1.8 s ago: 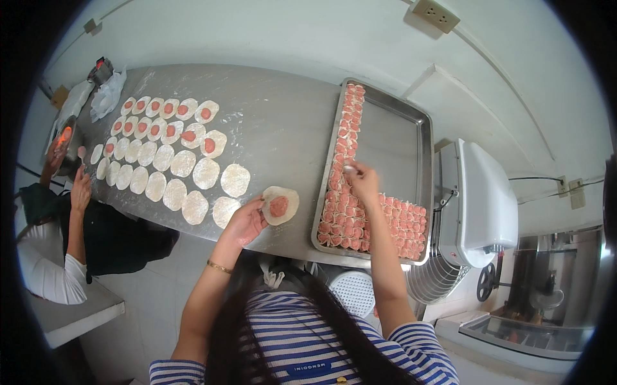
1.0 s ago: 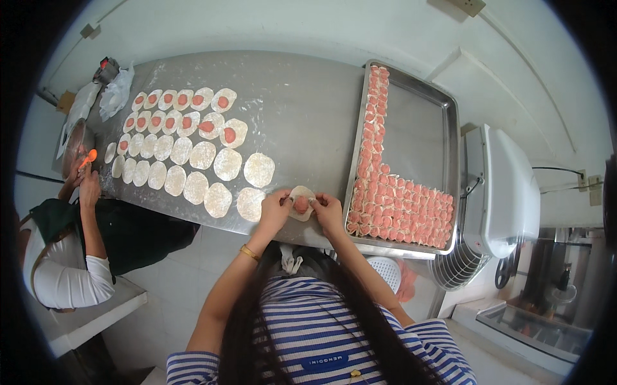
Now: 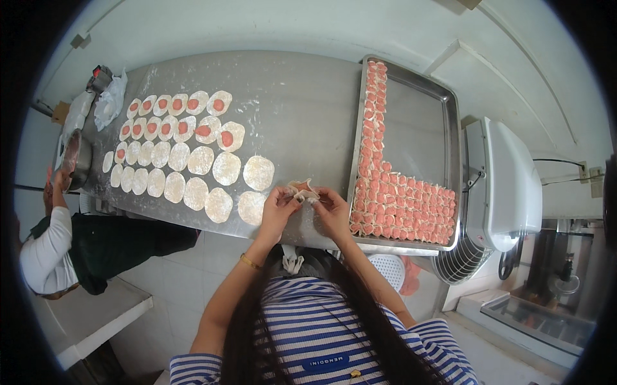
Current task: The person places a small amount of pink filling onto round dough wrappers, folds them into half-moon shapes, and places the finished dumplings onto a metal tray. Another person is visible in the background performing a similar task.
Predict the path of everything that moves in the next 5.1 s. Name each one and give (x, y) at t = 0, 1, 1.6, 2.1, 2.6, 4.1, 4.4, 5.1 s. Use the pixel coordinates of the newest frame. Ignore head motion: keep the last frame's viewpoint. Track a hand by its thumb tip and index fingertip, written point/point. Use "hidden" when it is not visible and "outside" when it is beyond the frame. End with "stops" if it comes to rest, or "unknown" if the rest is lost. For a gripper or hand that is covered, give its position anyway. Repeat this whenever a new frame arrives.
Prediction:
dough wrapper with pink filling: (304, 193) (310, 204) (312, 202) (312, 204) (314, 203) (316, 194) (316, 191) (320, 191)
left hand: (296, 197)/(294, 191) (309, 208)/(308, 197) (309, 209)/(305, 198) (310, 211)/(306, 203) (310, 209)/(308, 200) (310, 199)/(312, 188) (310, 196)/(311, 186) (309, 197)/(314, 180)
right hand: (312, 202)/(314, 190) (320, 205)/(316, 197) (323, 201)/(318, 196) (319, 205)/(315, 201) (325, 203)/(320, 196) (324, 202)/(323, 193) (326, 196)/(324, 190) (329, 200)/(330, 183)

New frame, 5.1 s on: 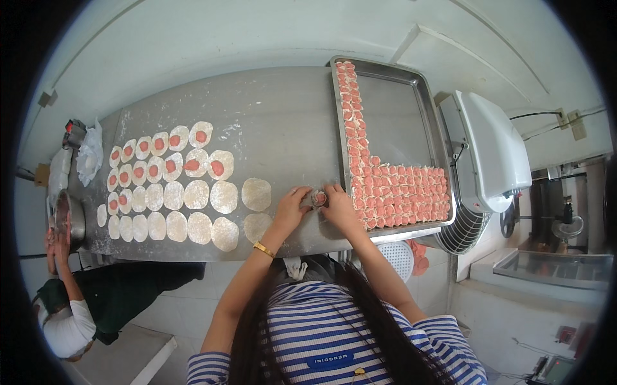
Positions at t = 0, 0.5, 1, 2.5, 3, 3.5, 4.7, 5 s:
dough wrapper with pink filling: (319, 198) (313, 201) (311, 202) (377, 158) (383, 160) stops
dough wrapper with pink filling: (201, 135) (201, 135) (201, 135) (201, 135) (201, 135) (201, 135) (301, 190) (302, 188)
left hand: (309, 206)/(310, 190) (308, 208)/(308, 197) (306, 210)/(306, 202) (284, 234)/(285, 225) (264, 226)/(264, 217) (235, 238)/(235, 229) (291, 196)/(285, 184) (289, 196)/(289, 183)
right hand: (328, 205)/(325, 188) (323, 203)/(316, 193) (317, 206)/(310, 197) (379, 159)/(372, 154) (298, 138)/(284, 125) (231, 154)/(221, 142) (313, 191)/(314, 185) (315, 191)/(317, 183)

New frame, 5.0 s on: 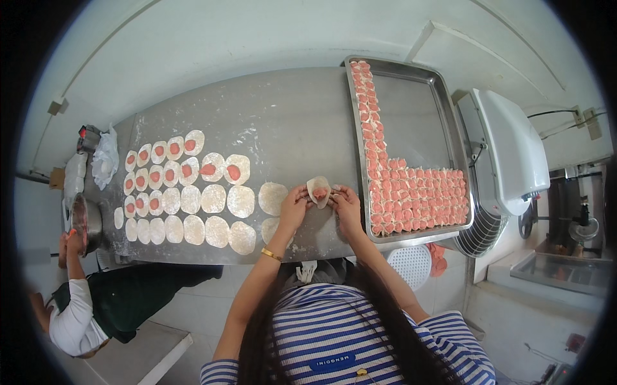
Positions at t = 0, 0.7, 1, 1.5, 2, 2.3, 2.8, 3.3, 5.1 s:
dough wrapper with pink filling: (319, 192) (320, 188) (320, 183) (326, 197) (328, 211) (330, 213) (330, 213) (330, 216) (328, 208)
left hand: (306, 199)/(307, 185) (311, 192)/(311, 191) (310, 190)/(307, 184) (318, 204)/(316, 199) (327, 216)/(324, 206) (328, 220)/(326, 209) (333, 219)/(325, 210) (329, 222)/(325, 212) (326, 215)/(324, 206)
right hand: (333, 194)/(335, 186) (329, 191)/(329, 184) (332, 192)/(331, 184) (335, 202)/(334, 187) (339, 210)/(334, 202) (339, 212)/(334, 205) (341, 216)/(337, 209) (339, 217)/(335, 213) (337, 210)/(331, 201)

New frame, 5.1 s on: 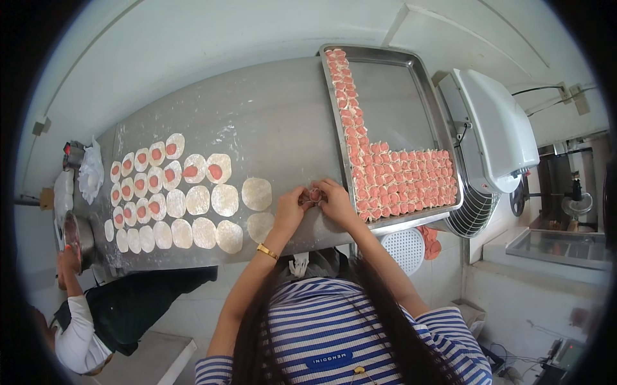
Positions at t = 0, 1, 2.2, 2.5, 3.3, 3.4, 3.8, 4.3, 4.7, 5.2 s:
dough wrapper with pink filling: (313, 195) (359, 154) (383, 142) (387, 142) (394, 145) stops
dough wrapper with pink filling: (174, 146) (174, 146) (174, 146) (174, 146) (173, 144) (168, 149) (173, 141) (240, 181) (280, 199) (296, 203)
left hand: (311, 203)/(309, 194) (290, 210)/(291, 200) (302, 229)/(302, 219) (247, 200)/(245, 193) (165, 150)/(165, 151) (161, 148)/(163, 146) (159, 148)/(164, 145) (220, 186)/(226, 180) (259, 204)/(264, 194) (274, 205)/(279, 193)
right hand: (323, 196)/(315, 189) (360, 161)/(358, 148) (389, 144)/(379, 136) (394, 144)/(385, 135) (413, 188)/(409, 169) (415, 187)/(412, 167) (400, 145)/(394, 134) (391, 142)/(381, 135) (387, 143)/(373, 138) (379, 135)/(370, 127)

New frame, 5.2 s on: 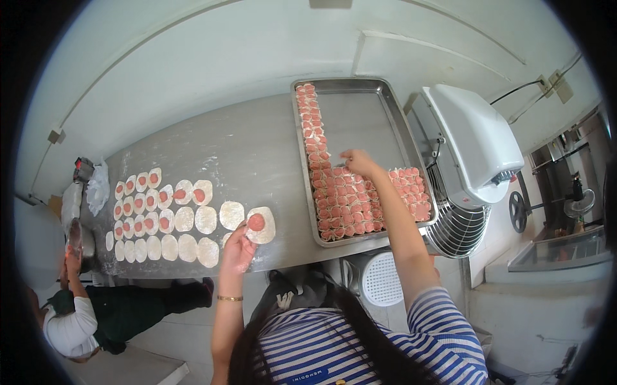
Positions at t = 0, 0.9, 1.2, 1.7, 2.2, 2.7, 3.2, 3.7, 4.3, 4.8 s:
dough wrapper with pink filling: (259, 224) (274, 233) (274, 233) (273, 226) (280, 236) (285, 237) (286, 236) (285, 238) (287, 235) (287, 231)
left hand: (243, 227)/(249, 218) (262, 236)/(266, 227) (269, 237)/(270, 228) (268, 233)/(265, 230) (279, 241)/(276, 236) (288, 243)/(285, 234) (290, 243)/(285, 234) (290, 242)/(284, 238) (288, 242)/(284, 234) (288, 238)/(285, 228)
right hand: (345, 162)/(337, 156) (289, 236)/(287, 228) (284, 239)/(283, 228) (283, 232)/(283, 224) (290, 239)/(286, 231) (297, 236)/(293, 230) (298, 235)/(293, 230) (296, 239)/(292, 233) (296, 236)/(291, 227) (297, 233)/(292, 225)

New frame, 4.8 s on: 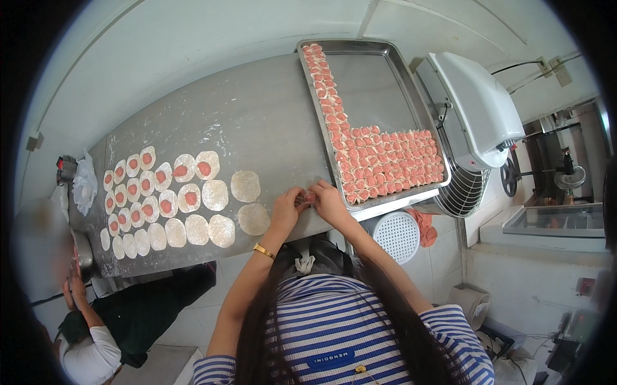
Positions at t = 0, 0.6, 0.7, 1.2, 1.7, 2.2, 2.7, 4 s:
dough wrapper with pink filling: (306, 197) (309, 195) (312, 188) (377, 121) (373, 128) (373, 127) (378, 129) (378, 129)
dough wrapper with pink filling: (148, 158) (148, 158) (148, 158) (148, 158) (148, 158) (148, 158) (148, 158) (243, 164)
left hand: (307, 204)/(303, 193) (283, 214)/(279, 203) (271, 222)/(268, 212) (258, 234)/(254, 223) (277, 232)/(274, 221) (278, 233)/(274, 225) (165, 179)/(165, 182) (224, 169)/(235, 158)
right hand: (316, 198)/(310, 190) (314, 200)/(306, 191) (321, 190)/(316, 181) (380, 125)/(377, 116) (378, 131)/(370, 126) (379, 129)/(370, 122) (383, 134)/(376, 128) (326, 165)/(320, 152)

